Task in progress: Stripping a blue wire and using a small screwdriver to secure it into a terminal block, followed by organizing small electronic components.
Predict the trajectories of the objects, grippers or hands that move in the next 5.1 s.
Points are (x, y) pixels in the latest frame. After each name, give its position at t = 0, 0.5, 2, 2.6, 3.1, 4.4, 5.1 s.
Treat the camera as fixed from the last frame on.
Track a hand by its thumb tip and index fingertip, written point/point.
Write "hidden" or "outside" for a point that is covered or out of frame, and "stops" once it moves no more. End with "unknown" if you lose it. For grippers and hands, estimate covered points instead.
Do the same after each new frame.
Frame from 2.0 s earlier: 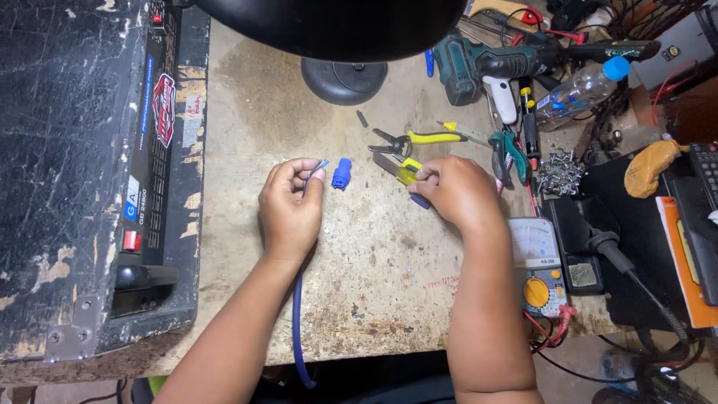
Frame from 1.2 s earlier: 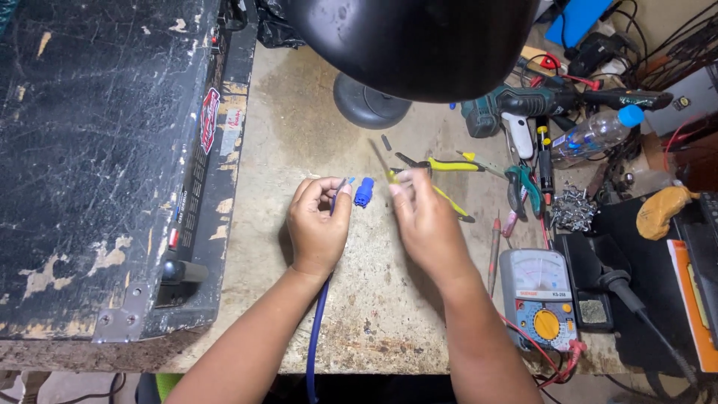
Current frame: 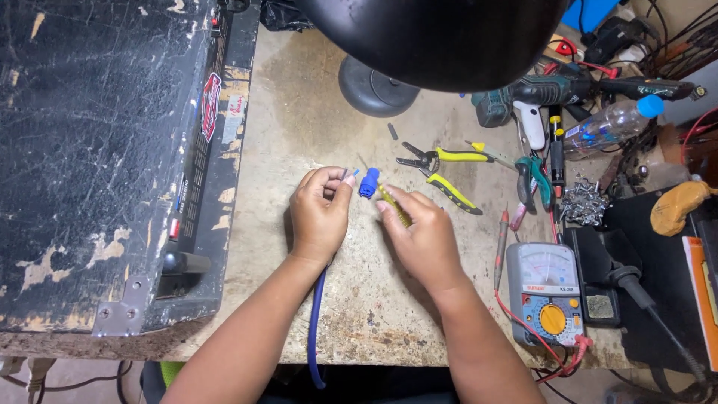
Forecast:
blue cable: (320, 285) (328, 290) (314, 284) (316, 280) (316, 277) (313, 299) (314, 301)
yellow utility knife: (393, 203) (409, 190) (395, 195) (388, 218) (377, 211) (380, 215) (391, 215)
left hand: (349, 180)/(347, 178) (354, 194)/(353, 195) (344, 189)/(343, 189) (336, 173)/(335, 169) (335, 170)/(338, 168) (340, 172)/(341, 173) (345, 177)/(344, 186)
right hand: (381, 204)/(380, 186) (381, 195)/(387, 166) (372, 196)/(376, 173) (375, 201)/(374, 184) (369, 207)/(365, 186) (363, 202)/(359, 188) (364, 201)/(358, 185)

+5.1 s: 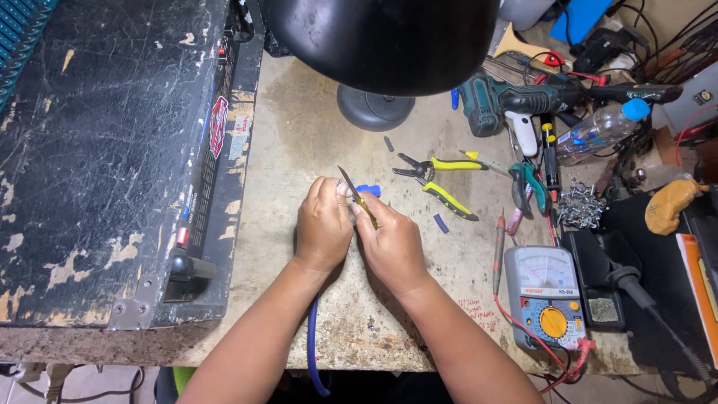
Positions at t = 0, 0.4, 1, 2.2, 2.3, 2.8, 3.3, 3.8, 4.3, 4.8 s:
blue cable: (313, 305) (314, 301) (316, 292) (332, 315) (331, 315) (330, 316) (334, 300) (330, 294) (328, 295) (325, 298)
yellow utility knife: (363, 206) (401, 192) (404, 214) (404, 214) (404, 214) (404, 214) (412, 221) (413, 211) (394, 245) (393, 245)
left hand: (341, 186)/(341, 195) (343, 186)/(345, 197) (371, 217)/(372, 216) (406, 245)/(409, 243) (406, 247)/(409, 246) (404, 238)/(402, 243) (381, 221)/(384, 217) (368, 209)/(367, 202) (372, 211)/(365, 204) (369, 213)/(370, 208)
right hand: (359, 208)/(353, 193) (400, 191)/(399, 176) (388, 212)/(385, 210) (421, 241)/(416, 256) (423, 243)/(420, 257) (425, 251)/(422, 240) (431, 233)/(434, 214) (429, 224)/(425, 210) (401, 248)/(400, 229) (401, 253)/(401, 231)

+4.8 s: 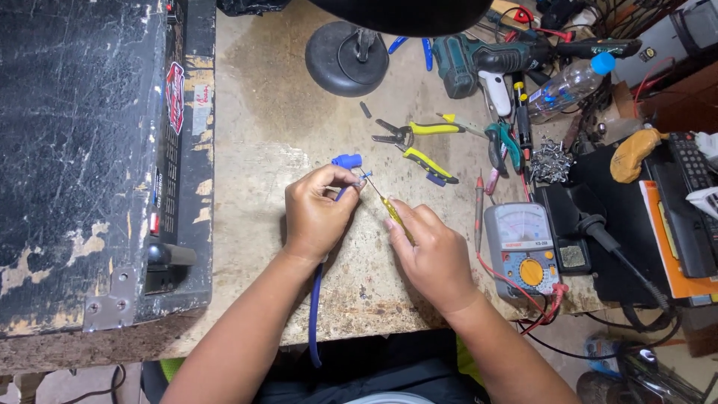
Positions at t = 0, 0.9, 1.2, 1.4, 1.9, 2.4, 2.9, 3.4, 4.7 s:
blue cable: (317, 275) (319, 276) (321, 277) (324, 276) (327, 274) (324, 272) (332, 278) stops
yellow utility knife: (395, 215) (384, 209) (389, 210) (401, 208) (409, 209) (442, 213) (425, 202) (427, 199) (394, 214)
left hand: (355, 185)/(356, 180) (351, 183)/(352, 182) (360, 182)/(357, 187) (365, 183)/(358, 178) (363, 180)/(358, 176) (369, 189)/(362, 181) (366, 180)/(366, 185) (375, 199)/(375, 195) (362, 176)/(364, 174)
right hand: (391, 223)/(389, 201) (387, 223)/(388, 200) (390, 220)/(388, 197) (401, 218)/(391, 196) (396, 211)/(386, 190) (406, 228)/(403, 209) (389, 196)/(387, 192) (393, 196)/(393, 195) (387, 213)/(384, 194)

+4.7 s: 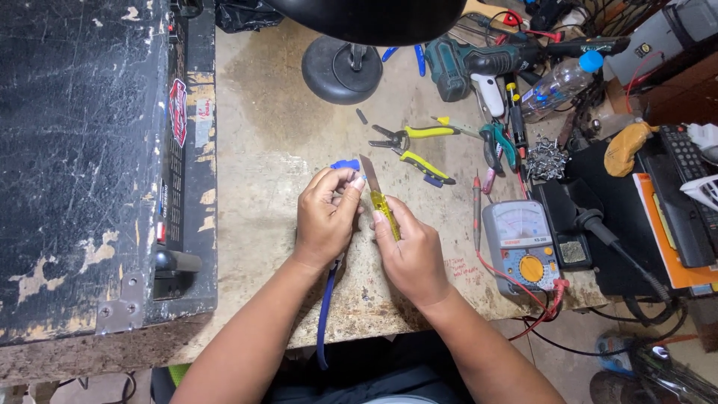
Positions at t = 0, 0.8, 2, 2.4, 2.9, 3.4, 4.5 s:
blue cable: (332, 278) (330, 279) (322, 276) (324, 277) (328, 275) (329, 280) (340, 291)
yellow utility knife: (384, 211) (378, 208) (376, 204) (381, 203) (423, 194) hidden (424, 188)
left hand: (357, 179)/(359, 177) (352, 178)/(356, 179) (348, 182)/(350, 190) (352, 186)/(355, 198) (358, 186)/(362, 200) (372, 197)/(369, 213) (397, 223)/(404, 219)
right hand: (383, 214)/(380, 196) (374, 215)/(376, 194) (378, 215)/(376, 194) (383, 215)/(379, 196) (414, 205)/(413, 187) (385, 204)/(385, 201) (407, 227)/(407, 240)

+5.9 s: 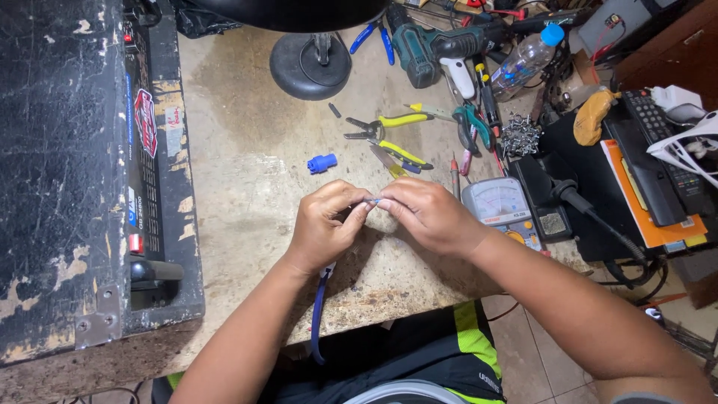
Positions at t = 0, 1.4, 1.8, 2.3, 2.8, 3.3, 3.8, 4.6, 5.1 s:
blue cable: (324, 278) (327, 274) (329, 265) (319, 267) (328, 266) (291, 259) stops
left hand: (369, 201)/(375, 198) (361, 189)/(366, 187) (349, 181)/(357, 180) (353, 185)/(357, 181) (360, 199)/(356, 187) (286, 163)/(282, 155) (288, 166)/(288, 157) (307, 167)/(308, 159) (287, 166)/(288, 162)
right hand: (385, 198)/(375, 202) (420, 157)/(409, 175) (390, 190)/(388, 173) (365, 183)/(362, 173) (369, 179)/(368, 176) (357, 175)/(354, 158) (320, 171)/(316, 154) (331, 161)/(326, 141) (339, 161)/(329, 147)

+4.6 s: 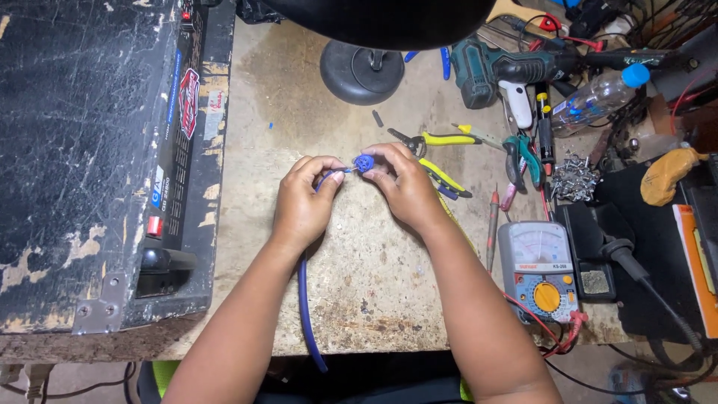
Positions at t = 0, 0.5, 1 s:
left hand: (339, 175)/(342, 167) (319, 170)/(321, 165) (302, 165)/(300, 161)
right hand: (366, 173)/(364, 152) (374, 174)/(366, 158) (430, 144)/(426, 149)

